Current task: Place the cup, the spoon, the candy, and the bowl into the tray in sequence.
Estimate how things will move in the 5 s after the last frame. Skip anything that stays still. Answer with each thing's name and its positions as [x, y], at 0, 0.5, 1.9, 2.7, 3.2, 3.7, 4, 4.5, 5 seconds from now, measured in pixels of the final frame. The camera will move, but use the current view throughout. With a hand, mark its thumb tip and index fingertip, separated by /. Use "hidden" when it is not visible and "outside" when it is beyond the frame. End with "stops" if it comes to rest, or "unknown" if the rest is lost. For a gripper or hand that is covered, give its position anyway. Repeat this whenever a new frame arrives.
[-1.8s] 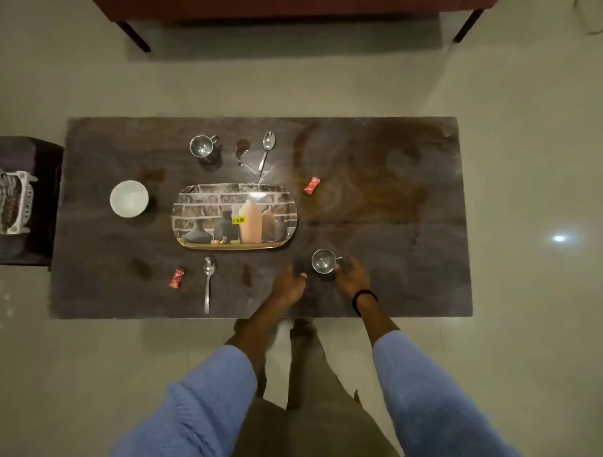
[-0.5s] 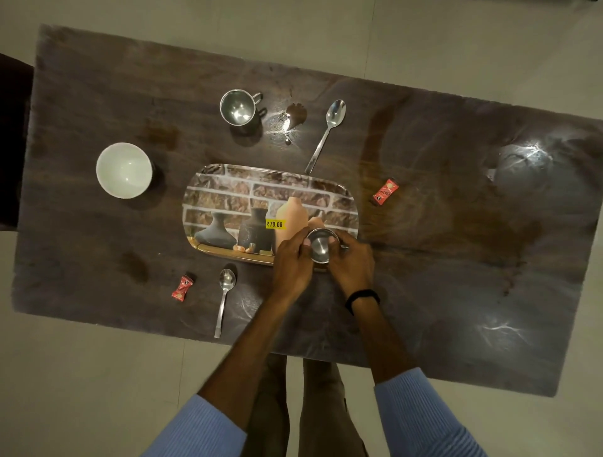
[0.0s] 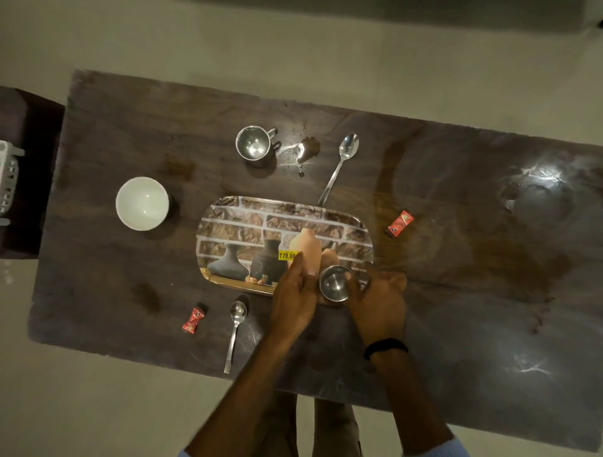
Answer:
small steel cup: [253, 143] [253, 143] [343, 242] stops
steel spoon: [338, 168] [338, 168] [338, 168] [338, 168] [338, 168] [341, 167] [338, 167] [302, 237] [308, 249]
left hand: [309, 267]/[303, 251] [232, 149]/[239, 153] [329, 236]/[335, 225] [332, 284]/[332, 269] [311, 263]/[307, 253] [334, 186]/[326, 195] [332, 194]/[327, 190] [301, 260]/[299, 266] [304, 269]/[304, 276]
right hand: [350, 274]/[362, 266] [275, 141]/[280, 129] [357, 234]/[355, 233] [363, 297]/[360, 285] [383, 273]/[383, 264] [354, 144]/[359, 150] [349, 132]/[351, 136] [305, 201]/[302, 201] [310, 218]/[310, 216]

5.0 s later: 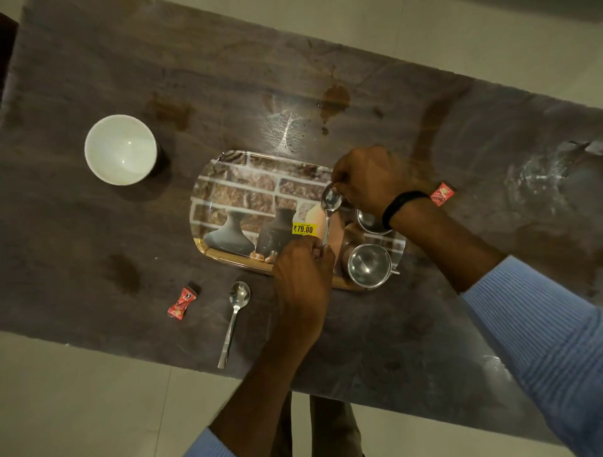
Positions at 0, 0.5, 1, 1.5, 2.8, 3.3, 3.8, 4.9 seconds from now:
steel spoon: [233, 321] [233, 321] [233, 321] [231, 320] [298, 211] [299, 212] [293, 197] [293, 197]
red wrapped candy: [441, 195] [441, 195] [441, 195] [441, 195] [441, 195] [441, 195] [440, 192] [416, 174]
left hand: [324, 244]/[323, 252] [331, 240]/[325, 243] [295, 264]/[292, 260] [231, 333]/[225, 328] [294, 238]/[293, 243] [297, 233]/[290, 230] [427, 176]/[431, 175] [409, 164]/[402, 165]
right hand: [335, 181]/[334, 180] [340, 176]/[340, 177] [340, 176]/[342, 175] [248, 281]/[247, 282] [308, 172]/[309, 172] [336, 164]/[336, 165] [439, 202]/[448, 187] [419, 179]/[428, 174]

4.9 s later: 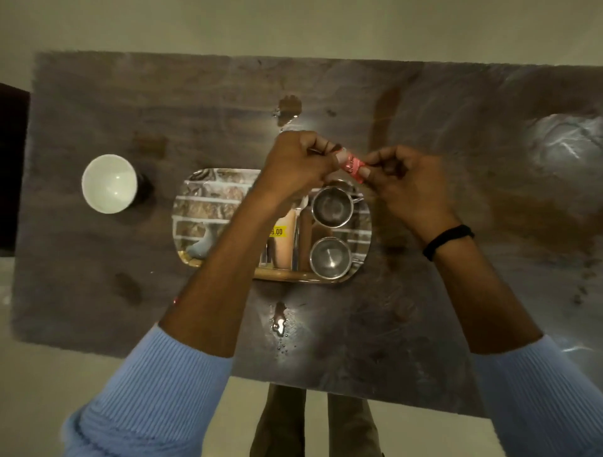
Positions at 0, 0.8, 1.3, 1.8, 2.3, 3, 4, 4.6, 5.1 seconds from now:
red wrapped candy: [353, 166] [246, 201] [250, 201] [252, 199] stops
red wrapped candy: [175, 301] [175, 301] [175, 301] [175, 301] [175, 301] [185, 304] [240, 245] [242, 249] [242, 249]
left hand: [343, 158]/[338, 160] [236, 182]/[239, 181] [240, 188]/[240, 177] [240, 191]/[241, 178] [157, 222]/[156, 211] [187, 312]/[183, 308] [235, 249]/[237, 238] [217, 253]/[215, 238] [79, 207]/[98, 207]
right hand: [358, 170]/[365, 163] [256, 201]/[260, 196] [256, 206]/[273, 176] [254, 208]/[254, 203] [234, 246]/[236, 247] [186, 292]/[187, 299] [254, 227]/[249, 234] [245, 229]/[237, 232] [129, 182]/[146, 174]

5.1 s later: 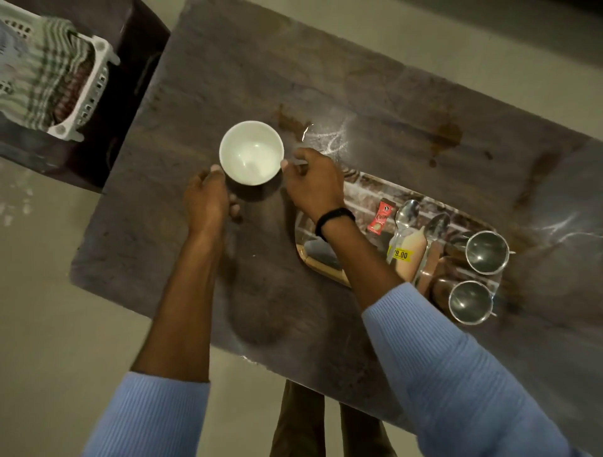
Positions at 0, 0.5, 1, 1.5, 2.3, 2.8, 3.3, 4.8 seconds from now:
white bowl: [252, 153] [283, 174] [336, 218] [331, 221] stops
printed serving tray: [399, 241] [399, 241] [399, 241] [399, 241] [398, 246] [403, 263] [521, 374] outside
left hand: [217, 168]/[227, 173] [250, 180]/[256, 171] [308, 217]/[314, 205] [299, 196]/[297, 204] [311, 191]/[316, 201] [321, 206]/[328, 215] [454, 310]/[454, 304] [537, 418]/[511, 400]
right hand: [284, 161]/[293, 156] [315, 181]/[310, 176] [368, 228]/[360, 220] [385, 266]/[373, 266] [510, 273]/[497, 274] [508, 306]/[501, 299] outside outside

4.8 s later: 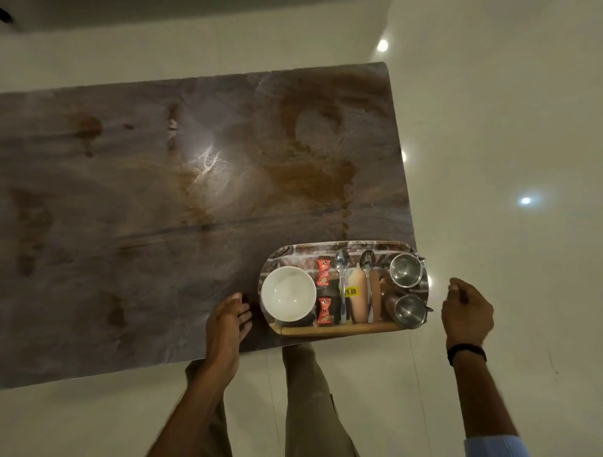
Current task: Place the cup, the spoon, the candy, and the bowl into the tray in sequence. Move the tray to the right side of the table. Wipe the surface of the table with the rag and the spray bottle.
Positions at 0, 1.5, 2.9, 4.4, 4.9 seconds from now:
left hand: [237, 297]/[240, 294] outside outside outside outside
right hand: [454, 292]/[446, 283] outside outside outside outside

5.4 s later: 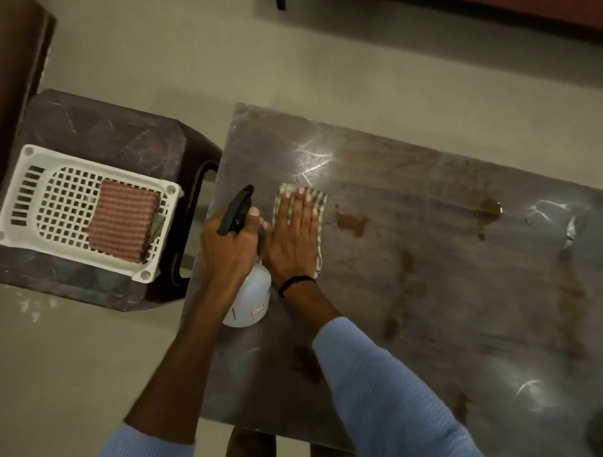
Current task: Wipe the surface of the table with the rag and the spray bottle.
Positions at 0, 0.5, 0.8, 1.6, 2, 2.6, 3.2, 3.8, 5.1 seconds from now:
white spray bottle with black trigger: [244, 278] [264, 265] [265, 271] [286, 266] [338, 272] [361, 273] [303, 252] [261, 270] [165, 296]
green and cream checked rag: [299, 229] [380, 224] [338, 257] [452, 275] [474, 199] [452, 188] [409, 228] [385, 198] [243, 130]
left hand: [253, 207]/[258, 216] [273, 199]/[276, 208] [271, 205]/[274, 214] [291, 206]/[293, 215] [334, 211]/[333, 216] [351, 211]/[354, 220] [293, 175]/[296, 202] [257, 192]/[258, 218] [203, 241]/[207, 256]
right hand: [270, 221]/[294, 194] [365, 208]/[396, 197] [309, 260]/[323, 227] [439, 259]/[468, 252] [443, 184]/[472, 166] [415, 171]/[440, 148] [376, 225]/[396, 195] [362, 189]/[387, 163] [228, 117]/[250, 92]

